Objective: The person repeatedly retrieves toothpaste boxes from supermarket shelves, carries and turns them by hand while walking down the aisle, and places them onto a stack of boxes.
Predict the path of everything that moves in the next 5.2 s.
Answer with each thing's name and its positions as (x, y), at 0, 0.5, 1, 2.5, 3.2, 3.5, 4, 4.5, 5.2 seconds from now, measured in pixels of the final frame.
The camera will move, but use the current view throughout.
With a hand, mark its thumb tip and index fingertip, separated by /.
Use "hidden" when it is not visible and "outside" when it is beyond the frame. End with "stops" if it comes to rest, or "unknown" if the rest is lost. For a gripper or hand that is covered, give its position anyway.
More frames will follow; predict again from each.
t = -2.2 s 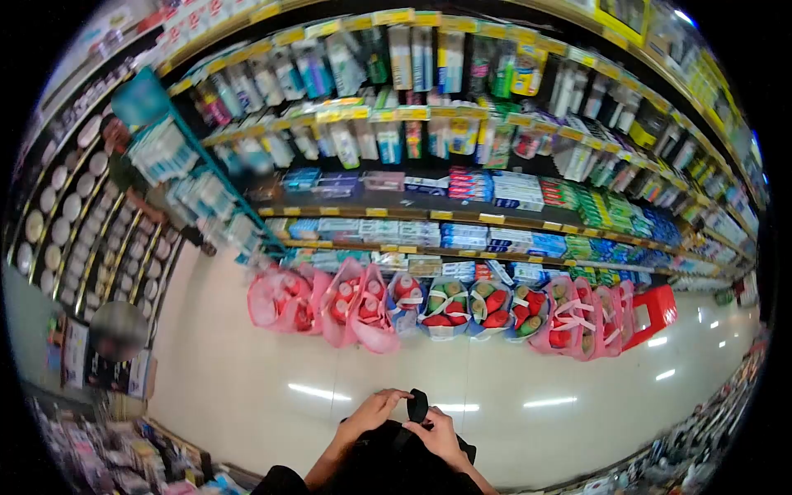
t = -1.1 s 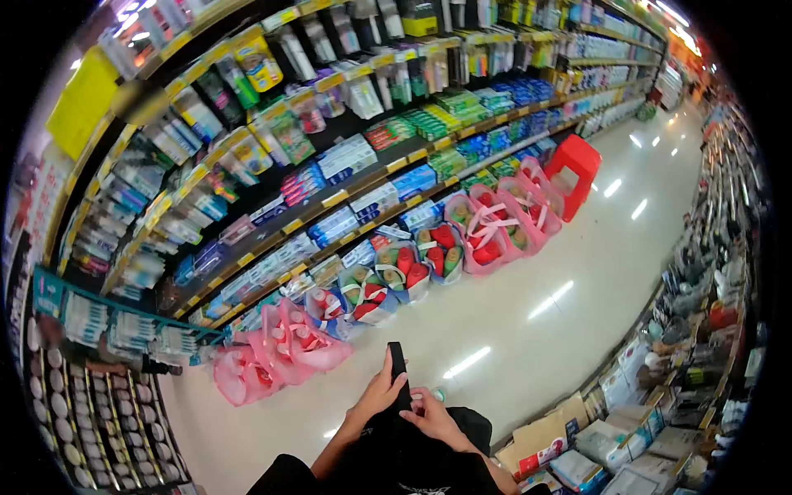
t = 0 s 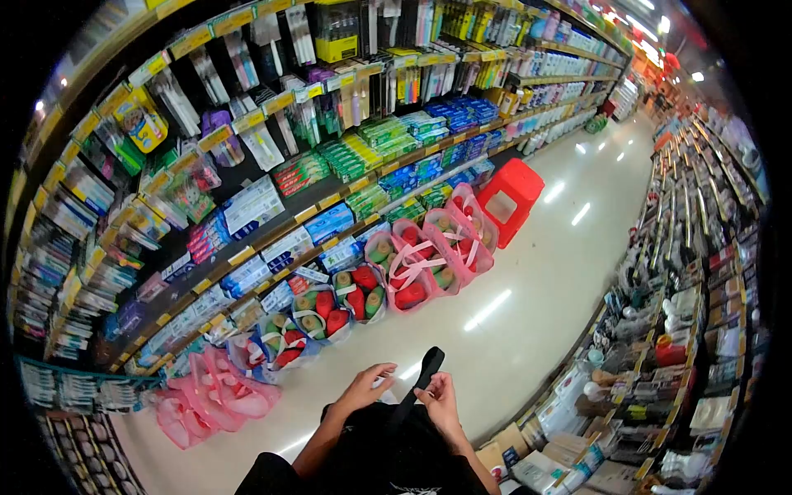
green Darlie toothpaste box: hidden hidden (411, 117) (397, 132) (399, 133) (400, 132) (381, 263) (378, 425) outside
left hand: (393, 381)/(395, 367) (379, 337)/(377, 326) (391, 236)/(388, 226) (379, 147)/(363, 147) (378, 145)/(365, 147) (375, 153)/(372, 160) (363, 309)/(364, 314) (375, 445)/(377, 440) outside
right hand: (416, 392)/(432, 381) (444, 324)/(450, 315) (440, 178)/(445, 167) (399, 132)/(402, 122) (421, 131)/(413, 122) (417, 145)/(421, 134) (391, 287)/(390, 295) (371, 379)/(365, 383) (321, 487)/(308, 480)

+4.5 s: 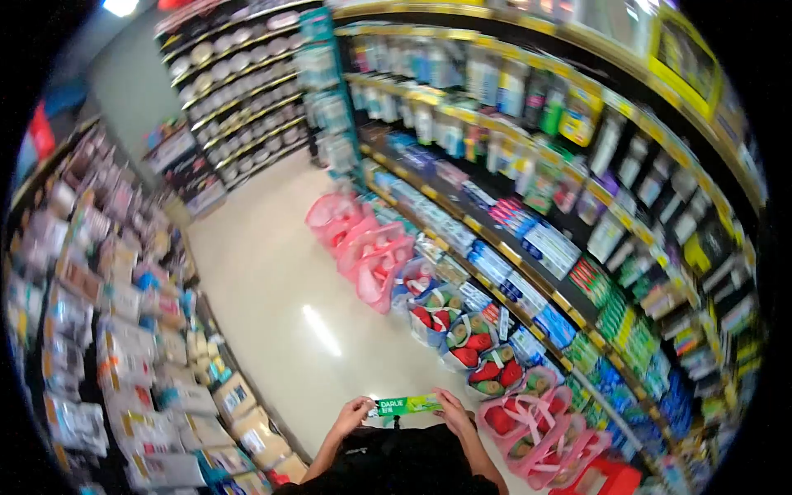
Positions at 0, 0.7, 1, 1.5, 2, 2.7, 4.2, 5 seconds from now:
green Darlie toothpaste box: (406, 405) (292, 371) (256, 326) (211, 280) (185, 234) (172, 221) (156, 174) (163, 163)
left hand: (371, 403)/(374, 405) (279, 392)/(271, 381) (251, 353)/(235, 338) (199, 302)/(195, 303) (168, 253)/(174, 258) (160, 236)/(160, 240) (145, 180)/(144, 184) (152, 167)/(150, 167)
right hand: (438, 395)/(432, 390) (326, 354)/(331, 342) (289, 310)/(292, 304) (239, 276)/(241, 263) (204, 226)/(210, 216) (187, 210)/(191, 204) (161, 163)/(165, 161) (168, 152)/(170, 150)

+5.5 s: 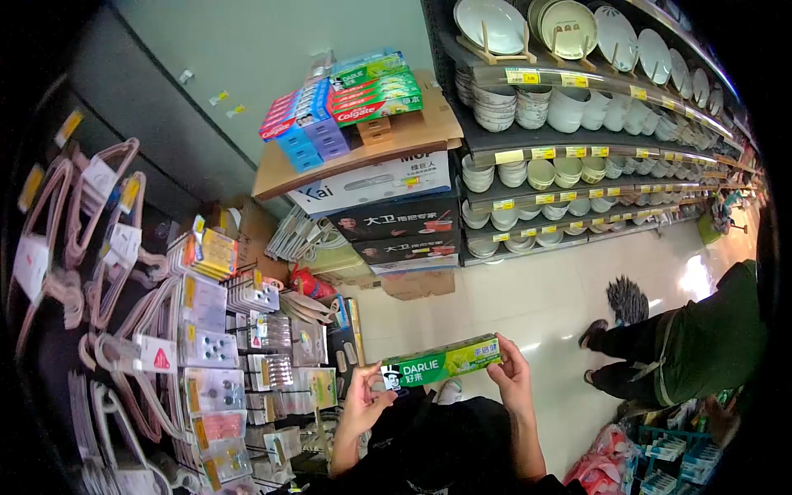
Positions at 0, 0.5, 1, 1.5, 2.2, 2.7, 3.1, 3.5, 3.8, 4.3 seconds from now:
green Darlie toothpaste box: (441, 363) (420, 226) (382, 85) (371, 82) stops
small white earbud: hidden hidden hidden hidden hidden hidden hidden hidden (239, 174) (265, 167)
left hand: (395, 393)/(379, 365) (376, 232)/(364, 212) (363, 86)/(334, 81) (364, 81)/(340, 80) (231, 122)/(231, 95) unknown
right hand: (486, 367)/(493, 336) (462, 221)/(471, 191) (412, 81)/(415, 62) (402, 71)/(403, 56) (414, 83)/(422, 69) unknown

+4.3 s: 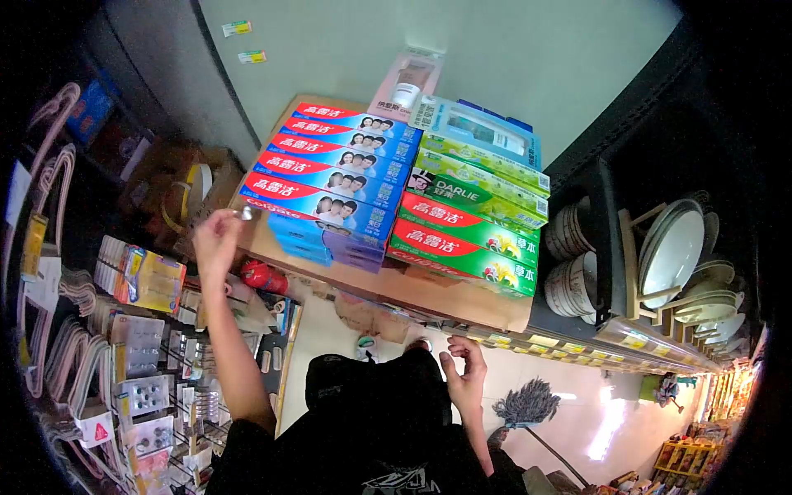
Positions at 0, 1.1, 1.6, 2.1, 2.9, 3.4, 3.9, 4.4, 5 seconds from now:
small white earbud: (246, 213) (340, 129) hidden hidden hidden hidden hidden hidden hidden
left hand: (231, 220)/(232, 214) (333, 120)/(319, 121) (341, 354)/(341, 334) (396, 417)/(406, 395) (399, 477)/(399, 470) outside unknown
right hand: (443, 355)/(452, 341) (423, 362)/(435, 345) (410, 358)/(417, 340) (426, 387)/(412, 370) (409, 438)/(397, 440) outside unknown

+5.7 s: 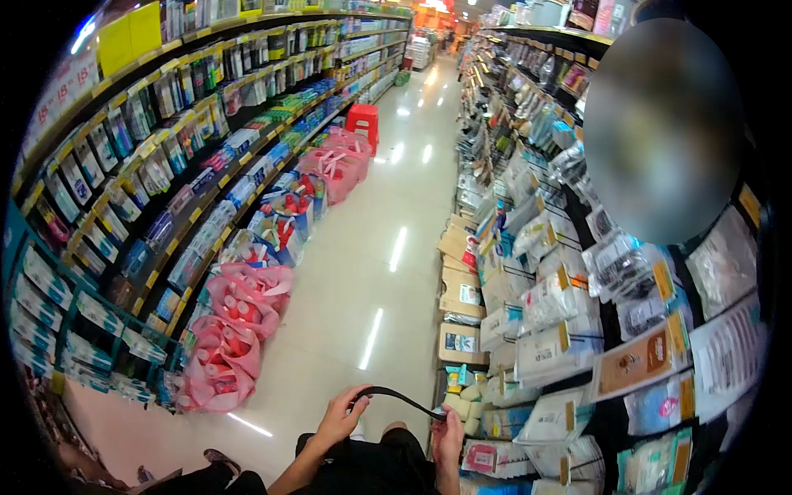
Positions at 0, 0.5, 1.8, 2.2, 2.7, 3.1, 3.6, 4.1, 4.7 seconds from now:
left hand: (366, 399)/(370, 387) (331, 323)/(334, 313) (383, 178)/(383, 179) (366, 150)/(362, 153) (368, 134)/(362, 134) (380, 119)/(374, 120) (366, 114)/(359, 116) (346, 106)/(339, 108) (331, 113)/(329, 117)
right hand: (451, 412)/(442, 406) (409, 336)/(399, 341) (414, 190)/(410, 192) (392, 163)/(388, 165) (392, 143)/(389, 144) (401, 129)/(398, 130) (385, 124)/(383, 124) (369, 114)/(368, 114) (345, 111)/(342, 110)

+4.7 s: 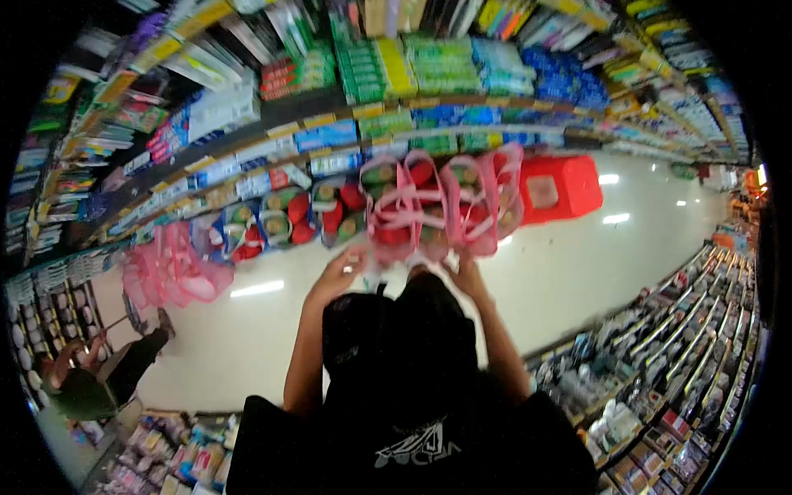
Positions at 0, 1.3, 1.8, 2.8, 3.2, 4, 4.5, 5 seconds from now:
green Darlie toothpaste box: (444, 77) (439, 78) (429, 151) outside outside (613, 447) (653, 415) (644, 415)
left hand: (363, 267)/(365, 256) (399, 34)/(399, 48) (376, 173)/(376, 169) outside outside outside outside/(588, 450) (575, 481)/(564, 450)
right hand: (440, 262)/(447, 246) (458, 55)/(469, 53) (473, 173)/(477, 147) outside/(438, 494) outside (646, 406)/(661, 348) (669, 396)/(685, 340) (672, 393)/(679, 354)

